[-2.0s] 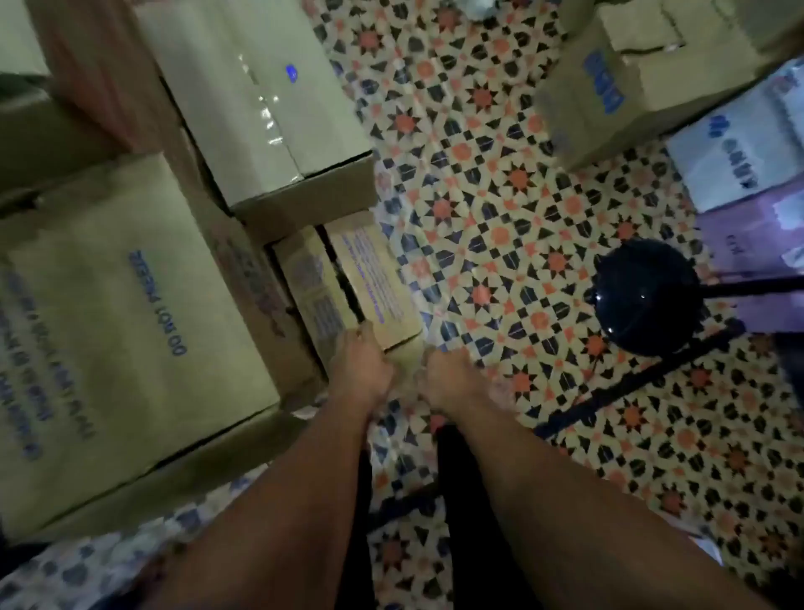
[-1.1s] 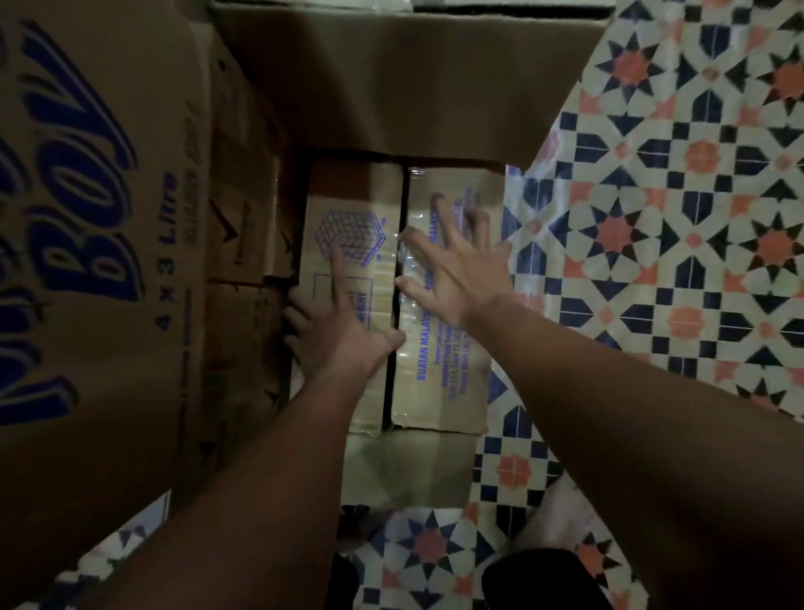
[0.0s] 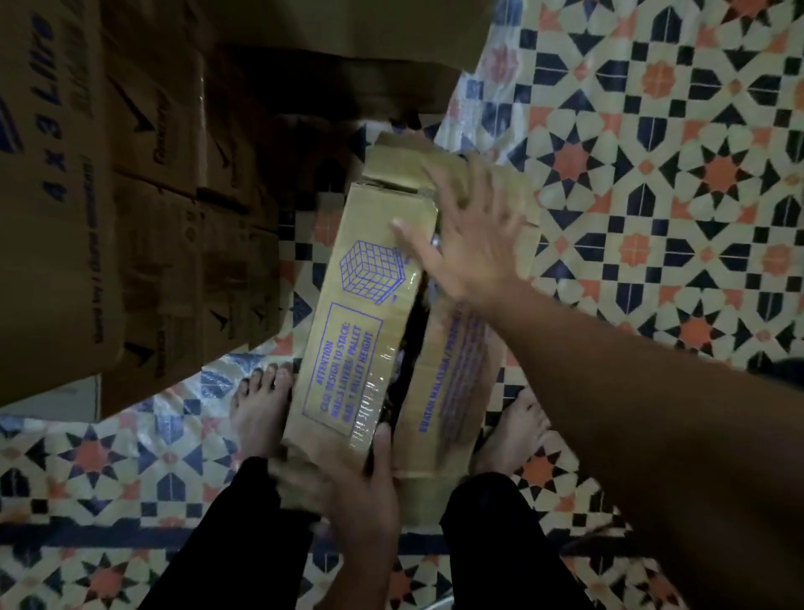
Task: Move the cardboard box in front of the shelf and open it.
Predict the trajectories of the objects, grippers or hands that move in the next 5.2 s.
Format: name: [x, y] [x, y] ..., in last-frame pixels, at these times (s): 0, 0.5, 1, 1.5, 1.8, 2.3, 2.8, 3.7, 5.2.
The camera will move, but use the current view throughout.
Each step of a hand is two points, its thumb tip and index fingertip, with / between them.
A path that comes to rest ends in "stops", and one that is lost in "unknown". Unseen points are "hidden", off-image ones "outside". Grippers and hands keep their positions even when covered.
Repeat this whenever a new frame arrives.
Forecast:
small cardboard box with blue print: [402, 333] [402, 337] [416, 329] [434, 401] hidden hidden hidden hidden outside
left hand: [367, 405]/[311, 395] [367, 375]/[337, 379] [294, 319]/[289, 296] [234, 380]/[219, 370] outside unknown
right hand: [400, 215]/[432, 163] [454, 251]/[499, 212] [535, 347]/[549, 328] [618, 394]/[635, 408] unknown

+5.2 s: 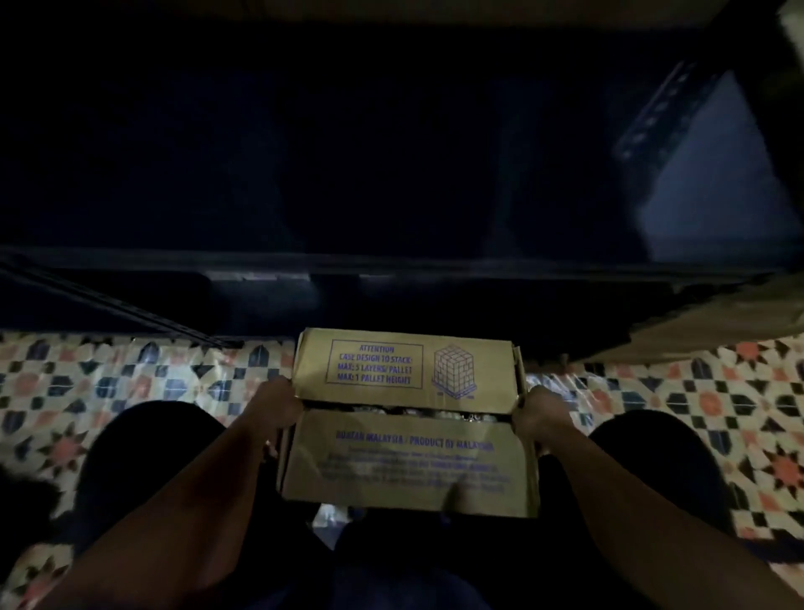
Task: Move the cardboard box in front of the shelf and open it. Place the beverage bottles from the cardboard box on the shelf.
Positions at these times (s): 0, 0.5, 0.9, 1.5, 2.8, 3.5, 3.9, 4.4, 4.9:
small cardboard box with blue print: [408, 419] [405, 404] [403, 406] [404, 410] [398, 404] stops
yellow-capped coffee bottle: hidden hidden hidden hidden [398, 387] [394, 378] [388, 374] [382, 372] [335, 322]
yellow-capped coffee bottle: hidden hidden hidden hidden [426, 400] [431, 387] [438, 380] [429, 369] [421, 315]
left hand: [303, 398]/[296, 393] [315, 400]/[309, 397] [319, 395]/[310, 388] [323, 365]/[312, 348] [389, 377]/[370, 363] [405, 380]/[381, 361] [383, 357]/[387, 348] [378, 341]/[386, 340] [376, 273]/[356, 286]
right hand: [515, 413]/[525, 420] [491, 398]/[495, 403] [492, 394]/[493, 403] [460, 409]/[481, 387] [426, 427]/[443, 388] [429, 417]/[455, 392] [427, 391]/[446, 369] [409, 360]/[432, 348] [389, 332]/[415, 261]

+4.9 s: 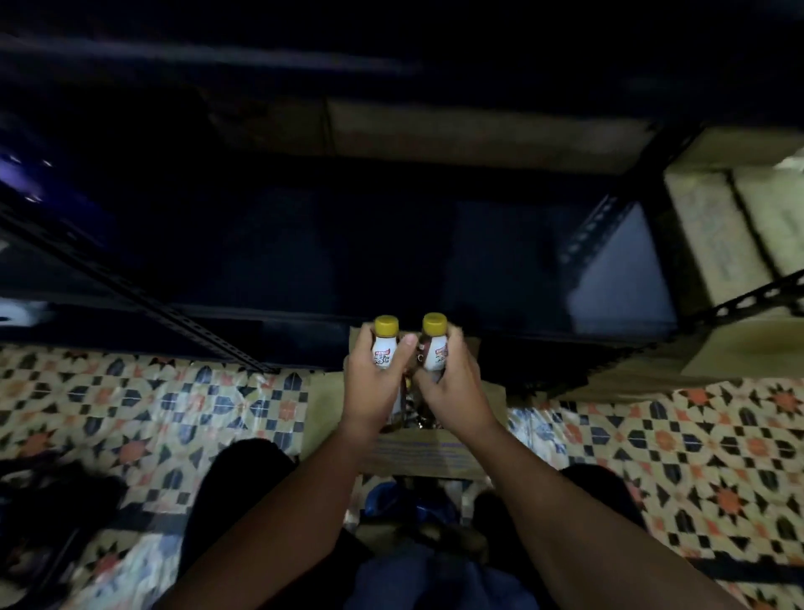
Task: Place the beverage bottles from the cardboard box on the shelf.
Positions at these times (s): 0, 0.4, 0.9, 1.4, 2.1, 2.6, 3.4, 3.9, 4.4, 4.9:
yellow-capped coffee bottle: [386, 362] [391, 39] hidden outside outside outside outside outside outside outside
yellow-capped coffee bottle: [432, 360] outside hidden outside outside outside outside outside outside outside
left hand: [409, 337]/[398, 343] outside unknown
right hand: [414, 369]/[430, 330] [462, 99]/outside unknown

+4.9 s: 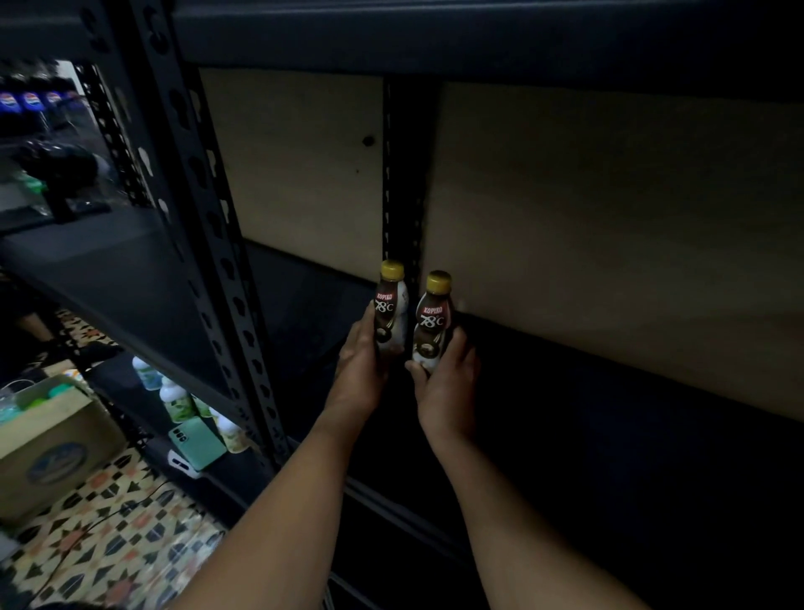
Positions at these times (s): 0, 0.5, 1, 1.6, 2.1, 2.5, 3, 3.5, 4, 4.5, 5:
left hand: [390, 355]/[381, 301] [393, 352]/[378, 305] [394, 349]/[372, 302] [399, 491]/[393, 478] outside outside outside outside outside outside outside
right hand: [411, 364]/[455, 327] [415, 373]/[452, 328] [416, 371]/[454, 326] [450, 541]/[477, 479] outside outside outside outside outside outside outside

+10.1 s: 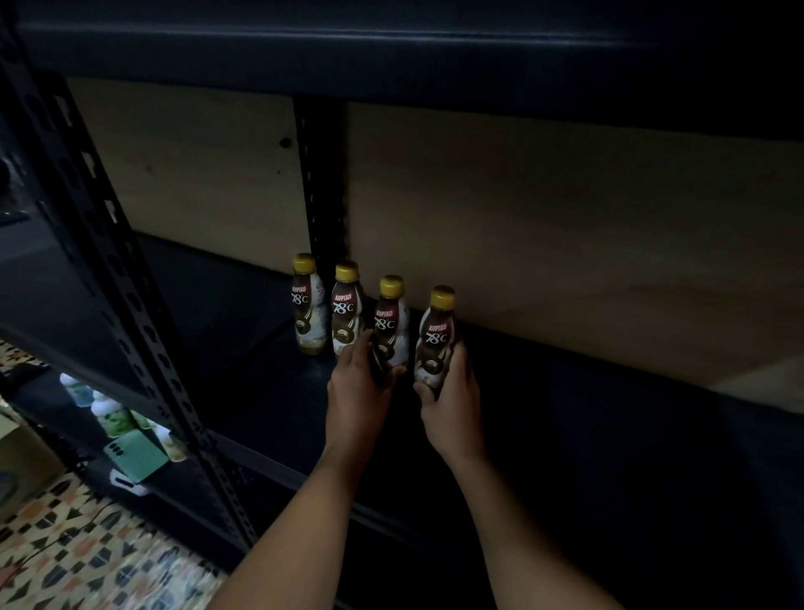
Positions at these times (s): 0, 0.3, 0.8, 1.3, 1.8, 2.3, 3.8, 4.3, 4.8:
yellow-capped coffee bottle: [435, 340] [438, 337] [439, 336] [444, 357] hidden hidden hidden hidden hidden
left hand: [402, 369]/[377, 329] [403, 368]/[377, 330] [400, 373]/[381, 334] [374, 487]/[371, 480] outside outside outside outside outside
right hand: [421, 384]/[454, 336] [424, 383]/[460, 332] [423, 384]/[464, 332] [465, 536]/[476, 503] outside outside outside outside outside

